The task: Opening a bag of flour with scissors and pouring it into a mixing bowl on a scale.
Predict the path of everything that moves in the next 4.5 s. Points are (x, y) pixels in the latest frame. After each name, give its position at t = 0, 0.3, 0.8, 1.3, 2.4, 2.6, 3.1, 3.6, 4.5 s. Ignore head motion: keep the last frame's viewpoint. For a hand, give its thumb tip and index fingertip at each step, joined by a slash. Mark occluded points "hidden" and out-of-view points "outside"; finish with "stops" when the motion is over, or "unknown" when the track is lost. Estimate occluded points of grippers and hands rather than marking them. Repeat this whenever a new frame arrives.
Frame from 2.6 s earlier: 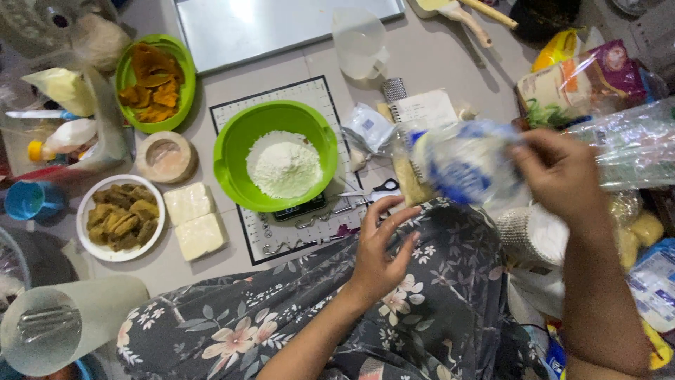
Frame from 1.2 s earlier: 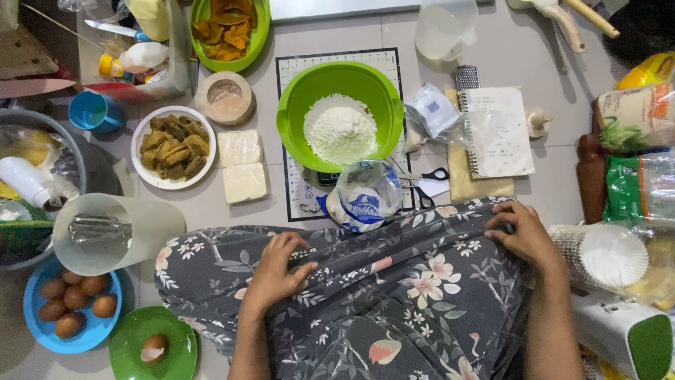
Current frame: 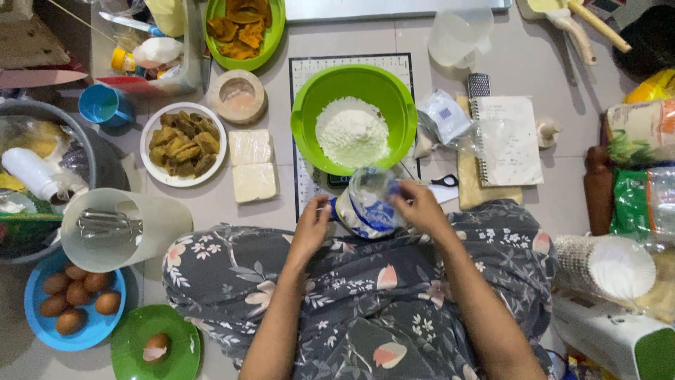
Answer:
blue and white flour bag: (367, 204) (363, 236) (367, 263) (367, 263) (368, 251) (369, 254) (381, 261) (382, 263) (365, 238)
green mixing bowl of flour: (353, 118) (353, 118) (361, 128) (358, 132) stops
black digital kitchen scale: (337, 179) (337, 179) (362, 194) stops
black-handled scissors: (435, 182) (435, 182) (435, 182) (435, 182) (435, 182) (437, 174) (432, 165) stops
left hand: (328, 207)/(327, 199) (359, 241)/(353, 216) (365, 209)/(329, 176) (361, 213)/(331, 184) (361, 234)/(347, 220) (363, 239)/(348, 222) (372, 255)/(356, 229) (366, 258)/(361, 237) (346, 226)/(348, 217)
right hand: (394, 200)/(393, 192) (391, 213)/(386, 216) (391, 177)/(395, 166) (395, 184)/(393, 171) (416, 207)/(414, 202) (442, 194)/(439, 190) (368, 219)/(364, 211) (387, 210)/(387, 212) (386, 247)/(379, 240)

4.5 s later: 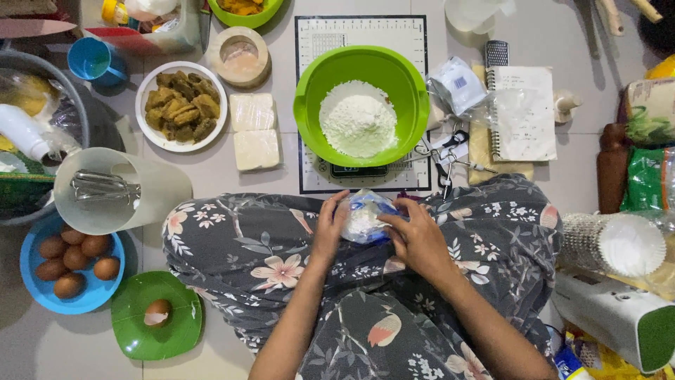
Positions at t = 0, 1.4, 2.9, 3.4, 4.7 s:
blue and white flour bag: (367, 217) (371, 219) (373, 210) (367, 212) (378, 208)
left hand: (347, 204)/(350, 195) (348, 236)/(373, 204) (351, 225)/(370, 190) (355, 230)/(375, 194) (356, 223)/(372, 186)
right hand: (388, 228)/(382, 220) (379, 216)/(376, 218) (389, 110)/(379, 105) (388, 218)/(382, 216) (384, 102)/(378, 88)

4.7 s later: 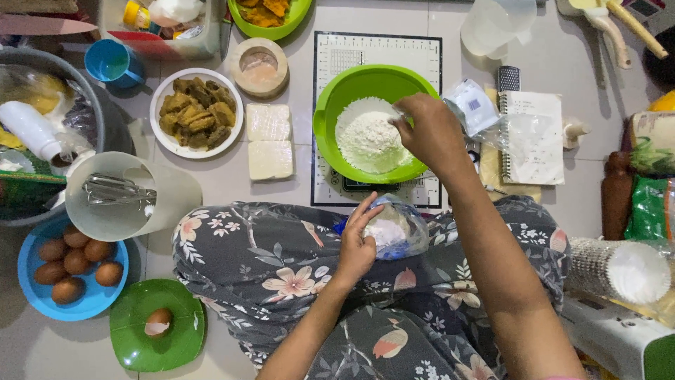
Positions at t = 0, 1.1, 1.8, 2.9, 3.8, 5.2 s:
small metal spoon: (397, 121) hidden (406, 156) (393, 132) (391, 188) (407, 102)
right hand: (403, 126)/(397, 112) (380, 234)/(380, 232) (412, 160)/(406, 151) (402, 136)/(392, 129) (401, 194)/(396, 189) (407, 104)/(410, 96)

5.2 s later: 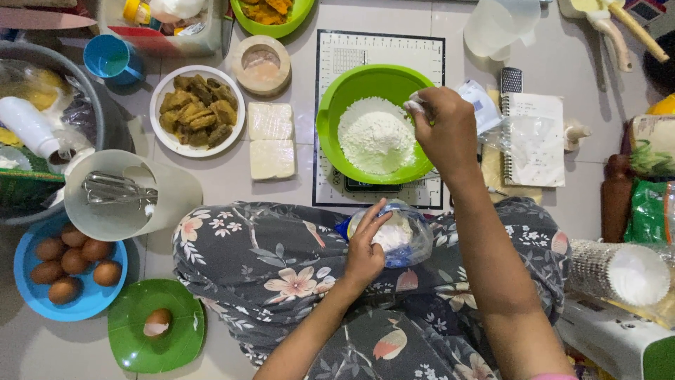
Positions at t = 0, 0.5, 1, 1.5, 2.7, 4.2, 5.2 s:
blue and white flour bag: (394, 234) (395, 234) (396, 237) (395, 237) (415, 242) (649, 189) (649, 189)
small metal spoon: (415, 107) (406, 127) (403, 136) (410, 134) hidden hidden hidden
left hand: (373, 247)/(394, 213) (373, 247)/(395, 215) (373, 248)/(396, 215) (373, 249)/(395, 217) (411, 256)/(428, 230) (430, 225)/(436, 206) (437, 141)/(433, 112)
right hand: (415, 108)/(418, 100) (410, 135)/(404, 131) (408, 144)/(407, 135) (415, 140)/(415, 135) (441, 246)/(441, 220) (553, 162)/(571, 157) (446, 123)/(406, 111)

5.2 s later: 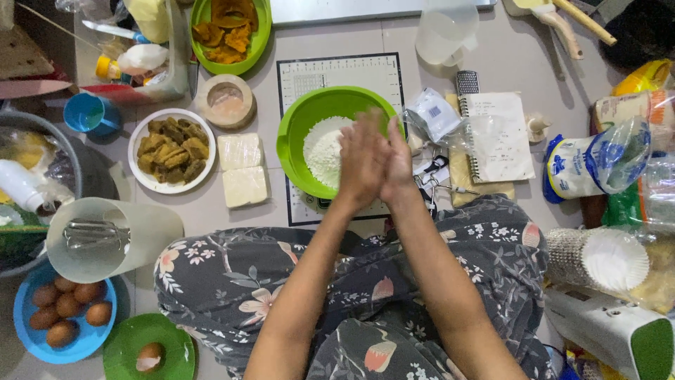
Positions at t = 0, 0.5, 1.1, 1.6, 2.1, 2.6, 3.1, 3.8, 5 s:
small clear bag of white powder: (416, 141) (423, 138) (433, 133) (366, 231) (365, 223) (369, 227) stops
left hand: (383, 143)/(378, 116) (350, 145)/(346, 144) (345, 191)/(347, 175) (379, 229)/(374, 217) (368, 225)/(370, 222) (370, 229)/(369, 221) (372, 224)/(368, 215) (363, 222)/(366, 208) (366, 228)/(365, 223)
right hand: (397, 124)/(360, 119) (395, 118)/(390, 111) (427, 143)/(431, 130) (387, 224)/(388, 205) (378, 224)/(374, 214) (378, 228)/(377, 217) (376, 224)/(379, 212) (374, 218)/(379, 209) (375, 227)/(380, 218)

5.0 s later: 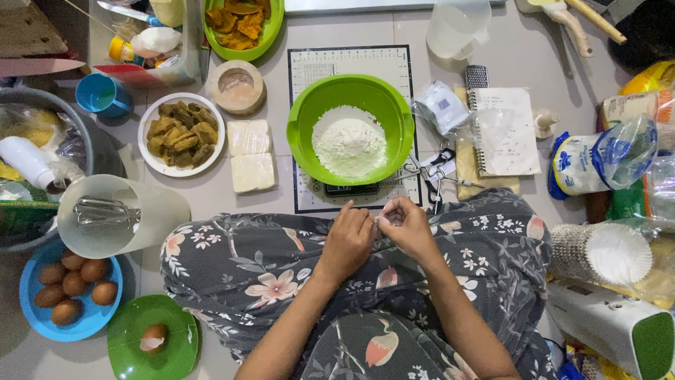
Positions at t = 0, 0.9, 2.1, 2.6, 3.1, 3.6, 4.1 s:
small clear bag of white powder: (380, 223) (359, 221) (369, 216) (397, 204) (379, 203) (360, 213) (377, 195)
left hand: (371, 222)/(371, 216) (350, 211)/(356, 212) (369, 204)/(366, 200) (306, 194)/(303, 186) (375, 204)/(366, 198) (322, 198)/(314, 189) (335, 196)/(325, 177)
right hand: (380, 222)/(385, 213) (361, 239)/(357, 228) (376, 203)/(378, 201) (401, 192)/(401, 191) (385, 199)/(388, 198) (362, 215)/(366, 213) (392, 196)/(392, 192)

